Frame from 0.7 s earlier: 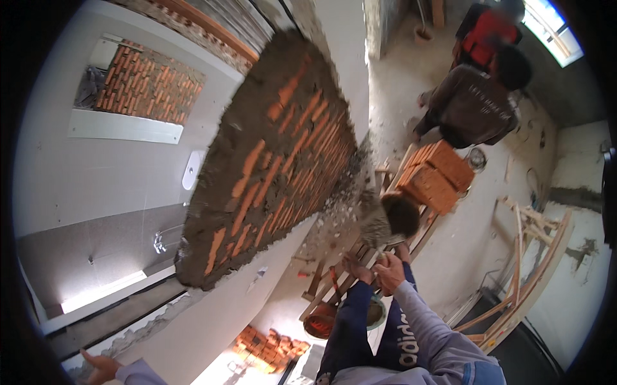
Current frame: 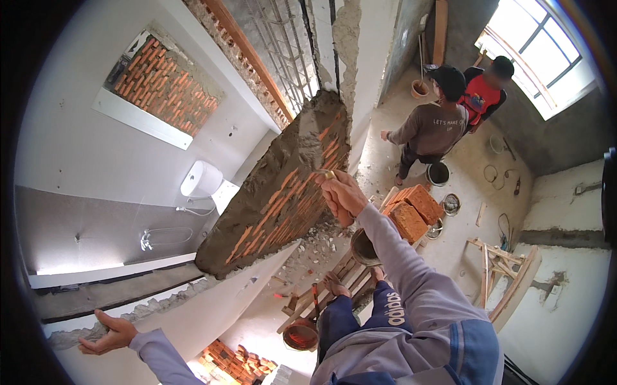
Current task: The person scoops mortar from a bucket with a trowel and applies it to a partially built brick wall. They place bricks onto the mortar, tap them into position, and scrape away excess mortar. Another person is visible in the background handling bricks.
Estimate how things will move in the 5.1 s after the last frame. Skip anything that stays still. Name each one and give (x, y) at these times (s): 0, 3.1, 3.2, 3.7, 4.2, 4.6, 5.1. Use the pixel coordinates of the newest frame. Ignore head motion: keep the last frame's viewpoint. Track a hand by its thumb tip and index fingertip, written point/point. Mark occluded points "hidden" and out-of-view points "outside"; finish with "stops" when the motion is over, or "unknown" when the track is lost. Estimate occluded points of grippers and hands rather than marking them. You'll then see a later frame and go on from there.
steel trowel with wooden handle: (311, 154) (380, 251) (376, 251) (282, 192) (259, 208) (272, 191) (281, 187)
left hand: (92, 305)/(78, 334) (88, 294)/(68, 321) (85, 298)/(67, 327) (98, 297)/(79, 326) (99, 304)/(80, 327) (98, 302)/(80, 322) (94, 302)/(76, 323)
right hand: (327, 178)/(323, 182) (383, 277)/(381, 272) (388, 277)/(384, 272) (308, 215)/(307, 208) (281, 236)/(289, 229) (274, 217)/(286, 208) (302, 229)/(304, 217)

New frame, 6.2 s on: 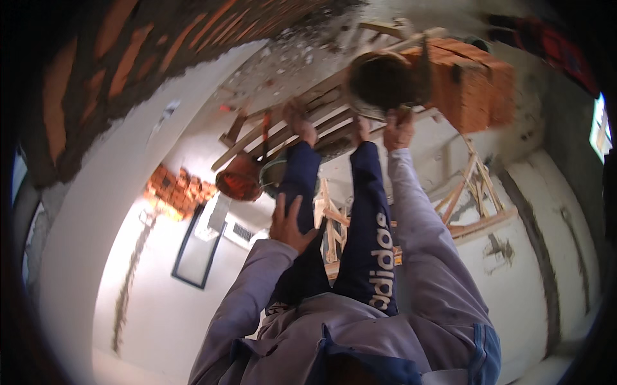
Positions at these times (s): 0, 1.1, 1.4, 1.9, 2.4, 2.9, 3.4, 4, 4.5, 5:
steel trowel with wooden handle: (422, 81) (389, 101) (383, 105) (378, 102) stops
left hand: (314, 231)/(298, 196) (295, 213)/(293, 199) (285, 203)/(286, 191) (270, 196)/(270, 170) (230, 222)/(241, 212) (129, 216)/(130, 185) unknown
right hand: (389, 110)/(400, 109) (369, 125)/(378, 122) (374, 124)/(374, 126) (357, 163)/(367, 158) (389, 221)/(387, 211) (410, 184)/(409, 169) (398, 199)/(395, 190) (374, 199)/(375, 196) (376, 196)/(377, 189) (377, 193)/(375, 183)

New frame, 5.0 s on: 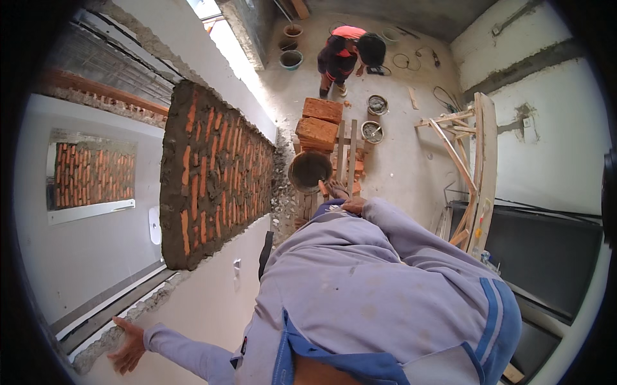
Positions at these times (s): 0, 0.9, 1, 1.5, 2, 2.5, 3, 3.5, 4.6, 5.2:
orange half brick: hidden hidden hidden hidden hidden hidden (386, 94) (386, 94) (305, 140) (222, 243)
left hand: (113, 313)/(106, 354) (112, 317)/(109, 358) (114, 317)/(111, 358) (113, 319)/(110, 358) (164, 296)/(145, 320) (282, 280)/(270, 269) (266, 274)/(258, 266) (284, 272)/(276, 265) (264, 188)/(297, 177) (220, 249)/(230, 230)
right hand: (343, 205)/(345, 205) (357, 178)/(356, 179) (354, 174)/(353, 174) (355, 190)/(356, 192) (349, 200)/(350, 199) (362, 190)/(360, 189) (391, 163)/(396, 158) (373, 134)/(384, 108) (337, 132)/(311, 131) (239, 246)/(203, 237)

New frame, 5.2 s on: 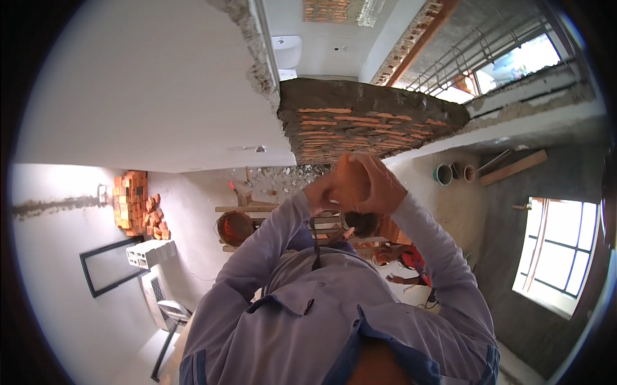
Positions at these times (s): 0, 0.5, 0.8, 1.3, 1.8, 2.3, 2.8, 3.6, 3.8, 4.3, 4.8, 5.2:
steel trowel with wooden handle: (354, 227) (354, 227) (354, 227) (354, 227) (354, 227) (354, 227) (354, 227) (361, 230) (365, 209) (310, 62) (305, 72) (302, 77)
orange half brick: (351, 181) (308, 87) (294, 86) (295, 88) (296, 88) (298, 90) stops
left hand: (336, 172)/(343, 173) (267, 262)/(264, 261) (253, 263)/(247, 258) (239, 74)/(198, 45) (246, 72)/(205, 47) (253, 72)/(208, 46) (231, 88)/(195, 54) (232, 103)/(209, 80) (280, 125)/(284, 98) (295, 104)/(292, 91) stops
right hand: (350, 201)/(355, 157) (314, 102)/(305, 70) (301, 100)/(290, 71) (301, 102)/(288, 71) (303, 103)/(288, 70) (308, 98)/(289, 73) (373, 204)/(370, 205) (357, 247)/(354, 245) (371, 241)/(367, 242) (342, 100)/(343, 92) (334, 98)/(335, 97) (334, 102)/(336, 97)

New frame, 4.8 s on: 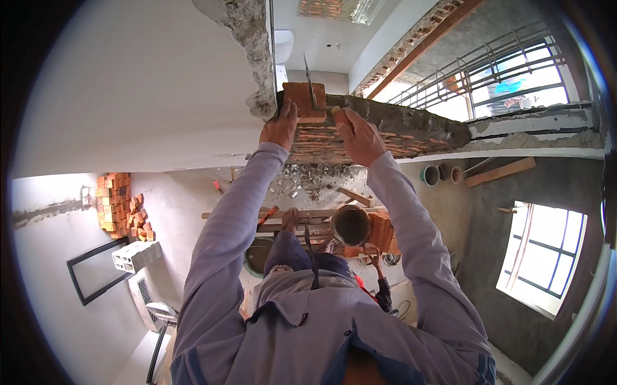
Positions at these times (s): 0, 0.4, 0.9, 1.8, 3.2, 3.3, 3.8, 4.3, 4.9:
steel trowel with wooden handle: (311, 87) (308, 93) (325, 63) (349, 69) (367, 121) (351, 105) (327, 96) (326, 95) (354, 114)
left hand: (295, 118)/(293, 103) (296, 119)/(295, 104) (308, 136)/(312, 114) (308, 113)/(306, 94) (297, 136)/(302, 107) (299, 139)/(303, 108) (295, 136)/(303, 110) (298, 130)/(305, 110) (297, 143)/(307, 111)
right hand: (344, 123)/(344, 119) (344, 127)/(346, 120) (371, 78)/(369, 68) (398, 45)/(401, 36) (384, 181)/(386, 162) (369, 163)/(372, 143) (341, 149)/(345, 129) (341, 148)/(346, 129) (342, 178)/(351, 173)

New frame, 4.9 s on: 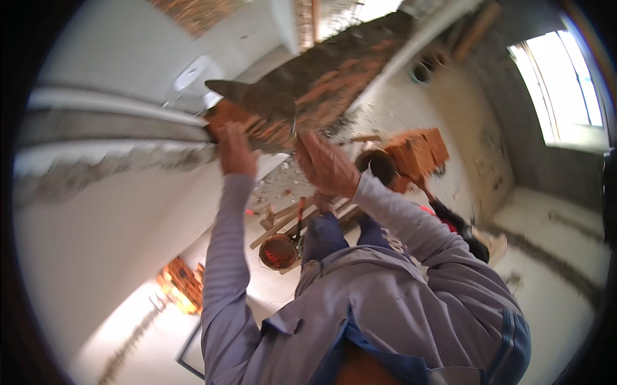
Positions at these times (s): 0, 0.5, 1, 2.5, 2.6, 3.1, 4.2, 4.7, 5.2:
steel trowel with wooden handle: (260, 99) (426, 170) (439, 146) (405, 169) (407, 175) (404, 182) (255, 51) (267, 63) (285, 52)
full-length orange brick: (420, 154) (420, 154) (420, 154) (290, 62) (292, 65) (290, 70) (276, 79) (282, 74) (276, 78)
left hand: (255, 151)/(237, 124) (336, 203)/(331, 199) (419, 157)/(399, 155) (293, 79)/(278, 39) (293, 81)/(278, 43) (293, 87)/(277, 50) (273, 111)/(245, 78) stops
right hand: (301, 157)/(306, 146) (413, 200)/(417, 198) (425, 168)/(430, 164) (402, 210)/(402, 202) (402, 217)/(402, 208) (396, 221)/(397, 213) (296, 107)/(294, 80) (295, 110)/(292, 85) (313, 100)/(312, 76)

